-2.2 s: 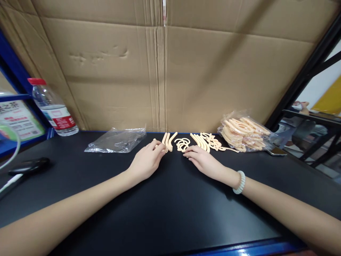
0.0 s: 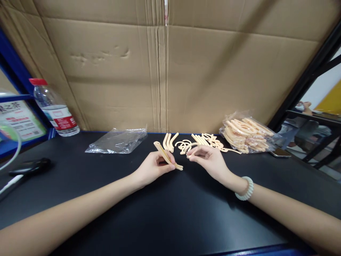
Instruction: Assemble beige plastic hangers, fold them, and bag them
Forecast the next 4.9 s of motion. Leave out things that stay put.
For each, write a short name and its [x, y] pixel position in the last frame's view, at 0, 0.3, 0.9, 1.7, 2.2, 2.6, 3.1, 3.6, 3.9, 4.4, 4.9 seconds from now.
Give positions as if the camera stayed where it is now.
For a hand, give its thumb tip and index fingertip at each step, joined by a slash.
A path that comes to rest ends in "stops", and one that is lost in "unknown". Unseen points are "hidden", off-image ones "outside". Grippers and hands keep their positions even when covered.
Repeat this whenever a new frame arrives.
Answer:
beige plastic hanger arm: [166, 157] [165, 161] [165, 164] [168, 173] [168, 169] [166, 165] [166, 160] [165, 158] [165, 159] [166, 157] [169, 157]
beige plastic hanger hook: [192, 151] [191, 156] [190, 156] [190, 158] [190, 158] [191, 158] [194, 155] [197, 151] [194, 151] [195, 153] [186, 153]
left hand: [178, 166]/[174, 165] [177, 168]/[173, 169] [178, 169]/[176, 174] [178, 173]/[179, 180] [178, 172]/[179, 177] [180, 169]/[178, 174] [181, 167]/[175, 167] [180, 165]/[172, 164] [181, 166]/[173, 165] [181, 165]/[172, 163] [185, 169]/[175, 158]
right hand: [189, 158]/[191, 158] [185, 164]/[188, 162] [183, 167]/[183, 166] [182, 171]/[185, 169] [183, 171]/[186, 169] [184, 168]/[187, 167] [183, 165]/[188, 167] [186, 161]/[190, 162] [185, 161]/[190, 164] [183, 163]/[189, 165] [183, 161]/[184, 162]

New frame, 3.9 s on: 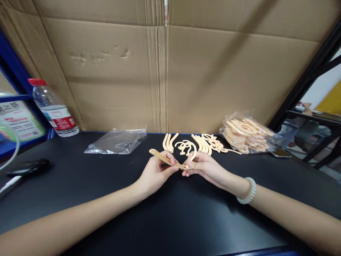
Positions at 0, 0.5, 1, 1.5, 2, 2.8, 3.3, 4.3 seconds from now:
beige plastic hanger hook: [194, 151] [195, 154] [187, 154] [183, 152] [183, 151] [183, 151] [183, 150] [181, 156]
beige plastic hanger arm: [198, 142] [198, 142] [198, 142] [198, 142] [197, 141] [203, 143] [196, 135] [195, 149]
left hand: [181, 167]/[173, 166] [181, 166]/[172, 163] [185, 170]/[175, 159] stops
right hand: [185, 162]/[190, 165] [183, 163]/[189, 166] [184, 162]/[184, 163] [200, 150]/[195, 152] [200, 147]/[197, 150] [204, 139]/[199, 140] [202, 141]/[198, 144] [185, 167]/[184, 162]

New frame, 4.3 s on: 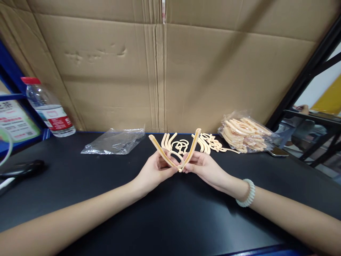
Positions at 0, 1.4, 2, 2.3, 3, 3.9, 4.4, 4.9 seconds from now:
beige plastic hanger arm: [164, 156] [162, 156] [161, 154] [160, 154] [156, 155] [154, 160] [155, 166] [170, 188]
beige plastic hanger hook: [179, 156] [180, 155] [182, 160] [182, 160] [183, 155] [183, 181] [172, 170] [187, 172]
beige plastic hanger arm: [192, 150] [193, 152] [191, 152] [192, 151] [194, 156] [185, 202] [175, 214] [210, 193]
left hand: [182, 168]/[171, 159] [180, 168]/[170, 159] [179, 166]/[167, 159] [179, 165]/[167, 158] [177, 162]/[165, 157] [165, 154]/[153, 145] [158, 158]/[161, 144] [169, 164]/[162, 167]
right hand: [183, 167]/[182, 162] [182, 171]/[182, 165] [179, 170]/[180, 165] [180, 169]/[181, 165] [183, 163]/[185, 159] [188, 174]/[185, 171] [187, 214]/[176, 191] [204, 173]/[207, 178]

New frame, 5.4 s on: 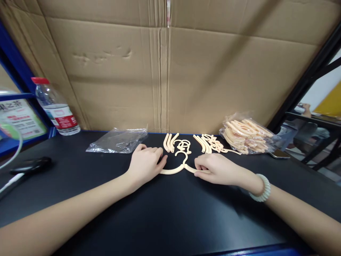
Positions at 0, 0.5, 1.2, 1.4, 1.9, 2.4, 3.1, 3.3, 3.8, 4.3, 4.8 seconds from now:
beige plastic hanger arm: [166, 172] [172, 167] [169, 167] stops
beige plastic hanger arm: [196, 171] [196, 166] [200, 165] stops
beige plastic hanger arm: [165, 143] [165, 143] [165, 143] [165, 143] [160, 145] [157, 140] [154, 141] [162, 142] [166, 160] [166, 163] [168, 164]
beige plastic hanger hook: [180, 143] [180, 143] [180, 143] [180, 143] [191, 144] [198, 143] [197, 133] [195, 133] [201, 148] [199, 152] [197, 154]
left hand: [166, 155]/[159, 159] [171, 161]/[169, 161] [170, 158]/[171, 149] [170, 158]/[172, 151] [162, 155]/[166, 155] [159, 146]/[164, 147] [169, 151]/[169, 150] [174, 155]/[166, 153] [183, 170]/[174, 168] [182, 170]/[177, 170] [184, 172]/[178, 175]
right hand: [196, 172]/[204, 174] [194, 165]/[201, 166] [192, 165]/[184, 153] [195, 161]/[186, 153] [198, 156]/[193, 159] [205, 141]/[202, 142] [202, 146]/[195, 144] [204, 142]/[202, 141] [194, 157]/[196, 155] [188, 169]/[188, 167] [188, 168]/[190, 168]

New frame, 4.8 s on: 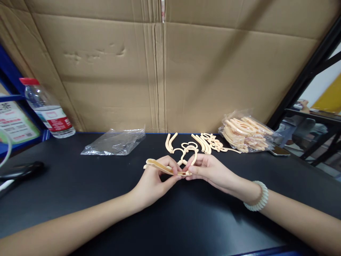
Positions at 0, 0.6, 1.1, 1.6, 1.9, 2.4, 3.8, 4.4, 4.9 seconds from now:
beige plastic hanger arm: [164, 169] [167, 172] [168, 170] [165, 162] [164, 161] [160, 160] stops
beige plastic hanger hook: [195, 156] [194, 159] [194, 163] [195, 157] [192, 156] [185, 151] [184, 154] [177, 164] [179, 164]
beige plastic hanger arm: [199, 142] [199, 142] [199, 142] [199, 142] [199, 142] [198, 141] [194, 139] [198, 153] [198, 154]
left hand: [182, 174]/[177, 177] [183, 177]/[177, 182] [186, 179]/[180, 181] [183, 172]/[173, 168] [186, 174]/[175, 169] [182, 169]/[171, 165] stops
right hand: [187, 170]/[188, 170] [184, 177]/[189, 173] [186, 177]/[190, 176] [184, 167]/[185, 168] [183, 169]/[181, 167] [203, 148]/[199, 149] [194, 158]/[193, 146] [186, 170]/[185, 165] [186, 171]/[184, 167]

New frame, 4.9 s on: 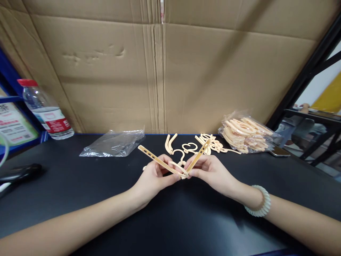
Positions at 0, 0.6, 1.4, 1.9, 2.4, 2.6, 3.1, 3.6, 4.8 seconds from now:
beige plastic hanger arm: [161, 162] [162, 161] [154, 157] [174, 187] [185, 190] [183, 183] [178, 176] [177, 173] [176, 171]
beige plastic hanger hook: [178, 166] [189, 155] [170, 146] [185, 175] [185, 171] [182, 163] [183, 159] [186, 155] [185, 154]
beige plastic hanger arm: [198, 156] [196, 162] [199, 158] [207, 177] [199, 185] [200, 177] [198, 177] [199, 175] [198, 171]
left hand: [185, 175]/[172, 169] [183, 175]/[171, 169] [172, 159]/[162, 158] [177, 180]/[179, 179] [184, 190]/[183, 193] [181, 184]/[180, 187] [175, 177]/[174, 180] [171, 175]/[175, 175] [169, 173]/[175, 174]
right hand: [186, 174]/[184, 169] [184, 177]/[185, 172] [198, 153]/[201, 154] [213, 146]/[214, 145] [193, 173]/[198, 175] [192, 178]/[200, 179] [194, 177]/[202, 180] [196, 175]/[198, 173] [197, 172]/[199, 172]

